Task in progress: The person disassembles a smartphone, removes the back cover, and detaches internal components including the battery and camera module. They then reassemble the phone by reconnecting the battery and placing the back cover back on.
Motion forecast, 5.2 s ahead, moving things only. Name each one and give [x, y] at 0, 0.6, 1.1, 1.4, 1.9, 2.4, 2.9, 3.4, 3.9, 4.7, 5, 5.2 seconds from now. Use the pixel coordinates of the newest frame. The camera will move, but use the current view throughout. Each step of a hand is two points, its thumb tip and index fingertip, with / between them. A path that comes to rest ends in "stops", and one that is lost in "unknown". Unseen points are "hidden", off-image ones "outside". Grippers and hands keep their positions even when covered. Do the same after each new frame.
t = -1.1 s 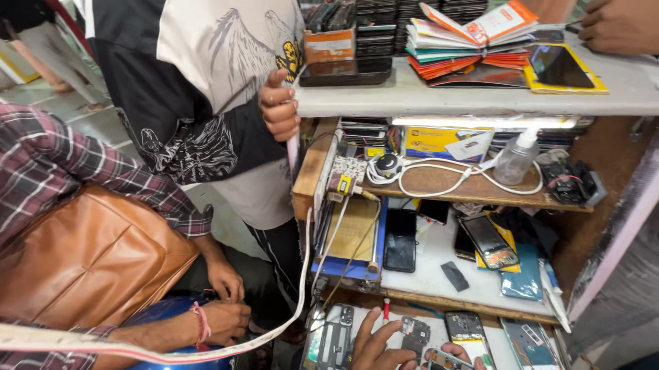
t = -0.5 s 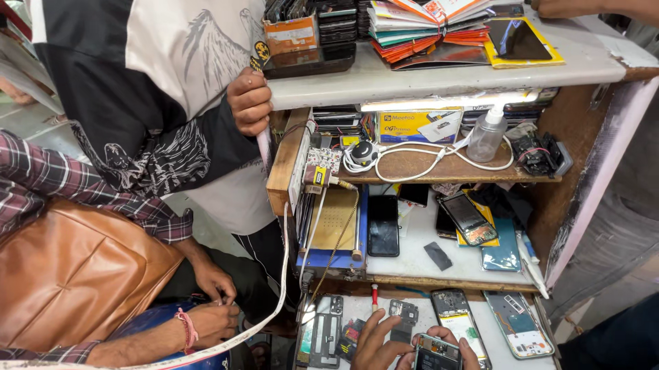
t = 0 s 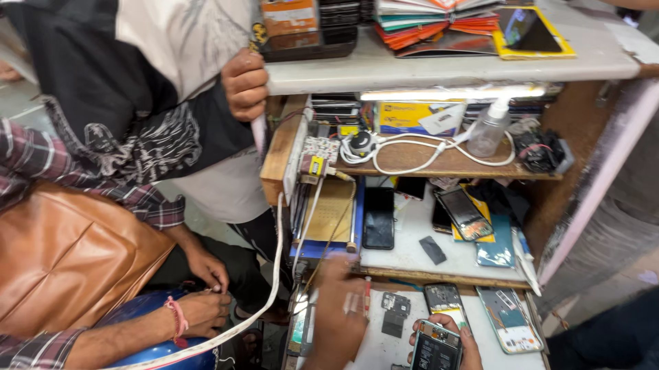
opened mint-green smartphone with exposed battery: [436, 353] [441, 348] [435, 349] [432, 345] [452, 351] [426, 336] [433, 340] [425, 343] [430, 337] [436, 344] stops
left hand: [361, 297]/[363, 294] [424, 298]/[422, 294] [417, 300]/[417, 296] [402, 312]/[401, 308] [444, 314]/[440, 307] [389, 319]/[389, 313] [407, 318]/[407, 320] [386, 293]/[379, 284] [385, 340]/[381, 335] [415, 317]/[416, 304] [416, 318]/[415, 306] [416, 320]/[416, 310]
right hand: [463, 326]/[433, 322] [464, 325]/[436, 313] [466, 327]/[434, 319] [462, 320]/[431, 315] [465, 317]/[437, 308] [453, 309]/[424, 305] [457, 314]/[427, 306] [457, 315]/[427, 309] [460, 312]/[431, 307] [474, 304]/[437, 299] [476, 308]/[438, 302] [477, 308]/[440, 304]

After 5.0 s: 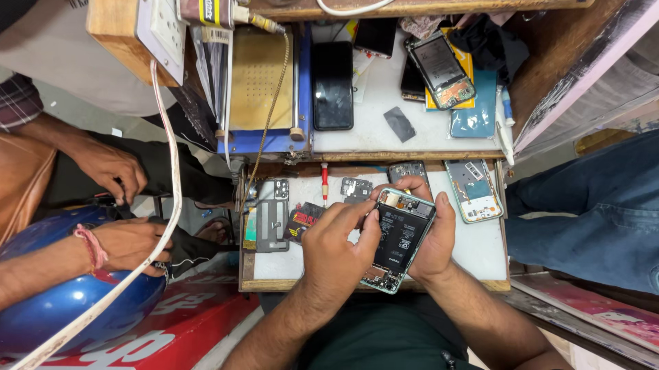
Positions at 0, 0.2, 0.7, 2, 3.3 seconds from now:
opened mint-green smartphone with exposed battery: [395, 241] [395, 242] [395, 246] [401, 265] [400, 269]
left hand: [373, 214]/[371, 201] [373, 215]/[373, 204] [373, 216]/[375, 209] [350, 223]/[348, 213] [294, 215]/[289, 214]
right hand: [445, 192]/[400, 188] [445, 191]/[402, 191] [439, 188]/[400, 193] [432, 197]/[389, 208] [432, 203]/[391, 218]

